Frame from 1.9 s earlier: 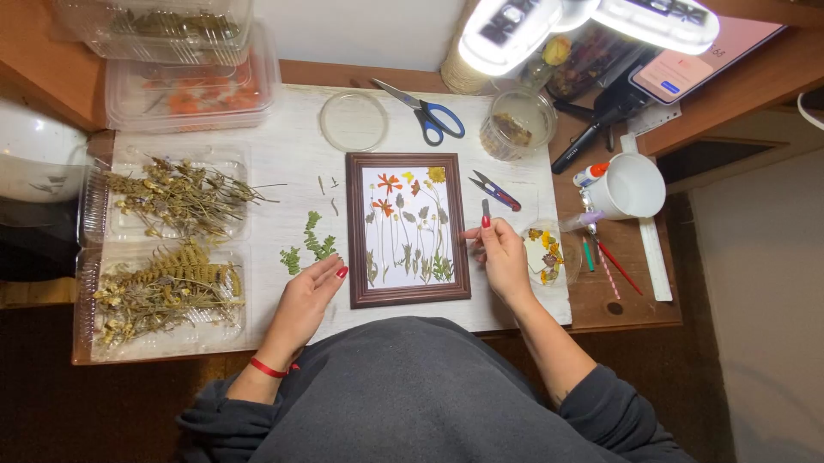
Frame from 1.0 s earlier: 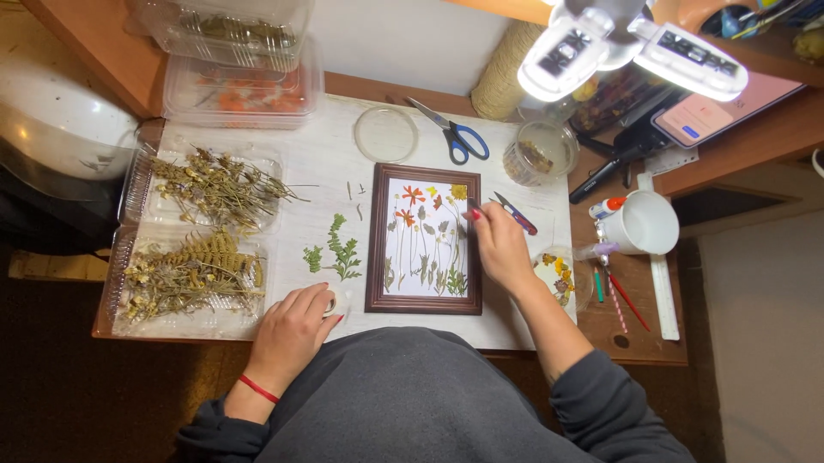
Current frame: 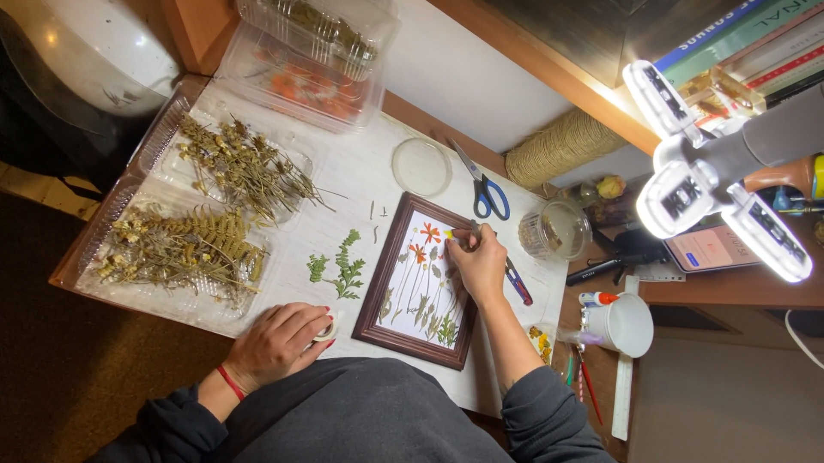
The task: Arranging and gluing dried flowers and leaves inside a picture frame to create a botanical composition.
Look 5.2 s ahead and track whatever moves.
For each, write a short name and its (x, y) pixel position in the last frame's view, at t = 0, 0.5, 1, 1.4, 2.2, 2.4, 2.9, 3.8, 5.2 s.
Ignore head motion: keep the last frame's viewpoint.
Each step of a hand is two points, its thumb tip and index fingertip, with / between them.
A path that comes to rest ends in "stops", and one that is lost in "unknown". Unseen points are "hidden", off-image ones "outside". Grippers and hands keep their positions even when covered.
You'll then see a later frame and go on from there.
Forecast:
metal tweezers: (472, 237) (468, 244) hidden hidden hidden hidden hidden hidden (461, 265)
right hand: (451, 241)/(473, 248) (460, 243)/(472, 255) (458, 268)/(450, 236) (459, 268)/(450, 242) (459, 266)/(450, 241) (463, 267)/(462, 256) (451, 289)/(441, 262) (444, 293)/(449, 284) (449, 266)/(450, 260)

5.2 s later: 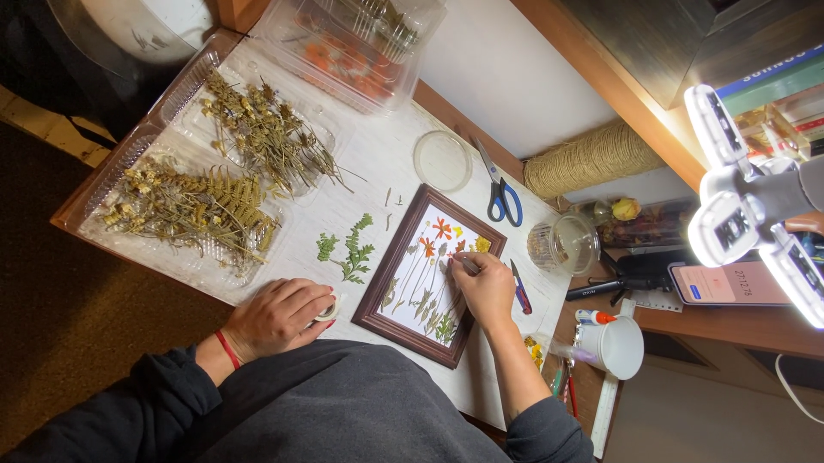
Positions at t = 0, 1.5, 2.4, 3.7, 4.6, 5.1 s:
metal tweezers: (469, 264) (476, 256) (470, 263) (464, 365) (444, 406) (425, 434)
small roll of white tape: (327, 310) (327, 310) (325, 311) (324, 314) (339, 386) (366, 401)
left hand: (324, 325)/(330, 296) (326, 323)/(331, 296) (325, 324)/(329, 297) (325, 326)/(333, 301) (337, 406)/(353, 359) (364, 422)/(388, 370)
right hand: (456, 263)/(458, 257) (468, 262)/(462, 250) (461, 267)/(454, 256) (446, 356)/(441, 353) (419, 408)/(413, 402) (389, 431)/(396, 416)

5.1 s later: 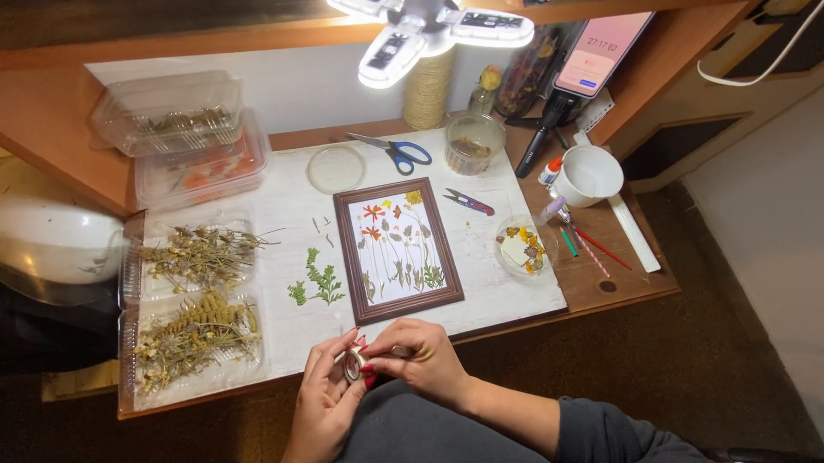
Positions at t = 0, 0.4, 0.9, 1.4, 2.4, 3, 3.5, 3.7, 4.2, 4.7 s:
metal tweezers: (400, 350) (398, 336) (399, 316) (395, 304) (387, 307) (393, 305) (399, 297) (399, 295) (432, 261) (405, 296)
small roll of white tape: (355, 364) (354, 356) (356, 340) (359, 327) (357, 323) (363, 327) (362, 329) (363, 325) stops
left hand: (365, 378)/(356, 333) (370, 365)/(366, 332) (372, 352)/(359, 324) (374, 341)/(360, 308) (373, 338)/(364, 306) (373, 340)/(370, 309) (374, 341)/(373, 318) (373, 337)/(373, 316) (369, 332)/(370, 301) (371, 335)/(366, 291)
right hand: (369, 366)/(367, 354) (371, 347)/(372, 342) (376, 330)/(373, 323) (385, 316)/(377, 313) (378, 318)/(376, 309) (383, 323)/(384, 315) (381, 323)/(388, 316) (380, 317)/(387, 311) (422, 272)/(424, 270) (387, 316)/(412, 315)

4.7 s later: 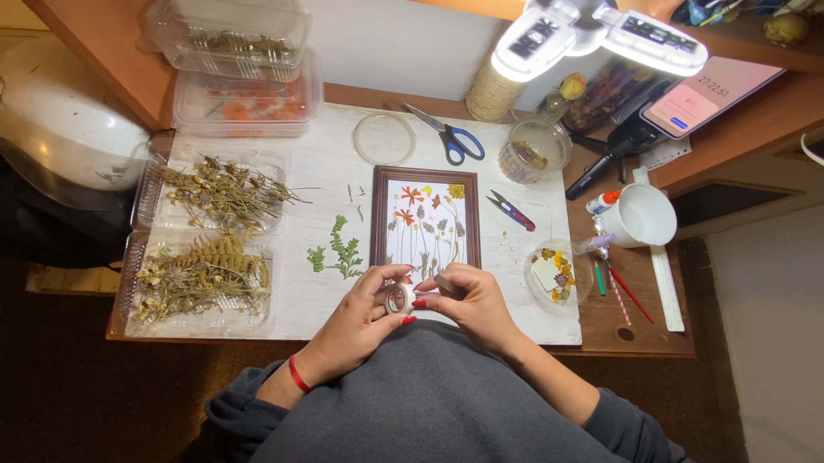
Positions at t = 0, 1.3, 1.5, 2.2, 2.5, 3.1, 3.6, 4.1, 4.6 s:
metal tweezers: (447, 284) hidden hidden (499, 235) stops
small roll of white tape: (399, 298) (397, 293) (395, 291) (389, 286) (384, 284) (387, 279) (390, 282) stops
purple and red thread snips: (511, 211) (511, 211) (511, 211) (508, 205) (518, 197) (448, 250) (416, 281) stops
left hand: (406, 316)/(408, 270) (402, 307)/(406, 285) (399, 305)/(402, 283) (393, 299)/(396, 277) (386, 298)/(389, 274) (389, 295)/(393, 270) (391, 299)/(395, 273) (396, 299)/(400, 276) (395, 297)/(400, 278)
right hand: (423, 300)/(449, 305) (495, 222)/(506, 218) (493, 221)/(502, 221) (513, 214)/(515, 208) (526, 207)/(525, 200) (460, 249)/(440, 252) (415, 282)/(418, 281) (409, 283)/(412, 281) (408, 280)/(414, 279)

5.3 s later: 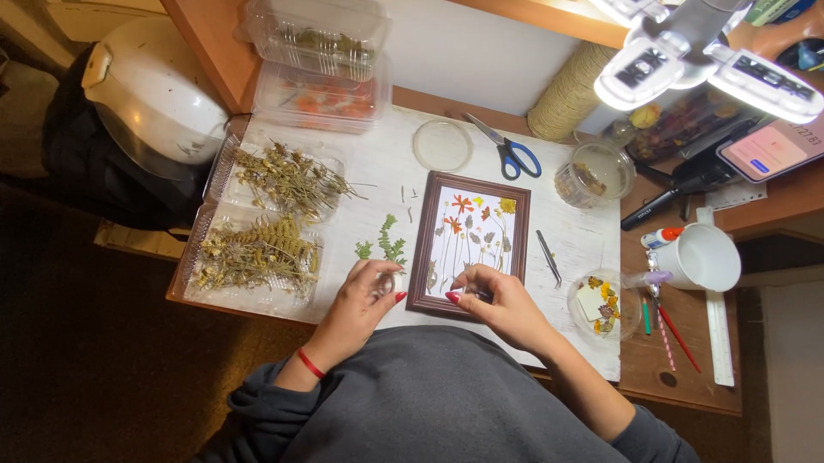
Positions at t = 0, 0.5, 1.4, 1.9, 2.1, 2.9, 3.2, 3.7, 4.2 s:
small roll of white tape: (393, 283) (375, 301) hidden hidden hidden hidden hidden hidden hidden
purple and red thread snips: (476, 293) (481, 288) (490, 279) (485, 280) (483, 280) (485, 279) (484, 279) (472, 311) (467, 318)
left hand: (398, 296)/(401, 273) (387, 310)/(387, 287) (429, 291)/(440, 272) (426, 288)/(437, 271) (427, 287)/(438, 269) (427, 287)/(437, 269) (427, 285)/(438, 268) (396, 268)/(432, 271) (388, 262)/(434, 280)
right hand: (457, 299)/(458, 290) (460, 294)/(457, 296) (456, 279)/(448, 292) (454, 278)/(443, 288) (453, 278)/(439, 285) (454, 278)/(438, 282) (452, 277)/(438, 283) (458, 288)/(451, 271) (459, 296)/(445, 277)

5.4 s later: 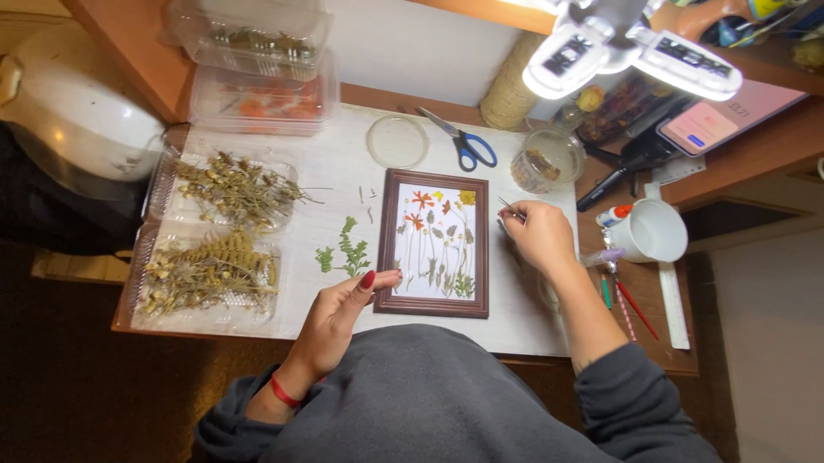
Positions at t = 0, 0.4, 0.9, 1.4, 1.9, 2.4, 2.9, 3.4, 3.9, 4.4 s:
metal tweezers: (514, 240) (514, 240) (514, 240) (514, 240) (514, 231) (487, 216) (460, 225) (453, 233) stops
purple and red thread snips: (518, 213) (534, 208) stops
left hand: (367, 277)/(396, 280) (360, 277)/(393, 279) (342, 268)/(390, 273) (342, 269)/(389, 273) (343, 267)/(390, 272) (344, 265)/(391, 270) (347, 266)/(394, 272) (348, 266)/(393, 270) (350, 265)/(395, 270) (367, 272)/(400, 266)
right hand: (505, 219)/(505, 213) (519, 217)/(522, 213) (526, 212)/(533, 198) (518, 227)/(526, 219) (513, 244)/(518, 245) (475, 233)/(460, 225) (443, 240)/(436, 231) (432, 251)/(428, 241) (429, 252)/(428, 245) (430, 252)/(432, 246)

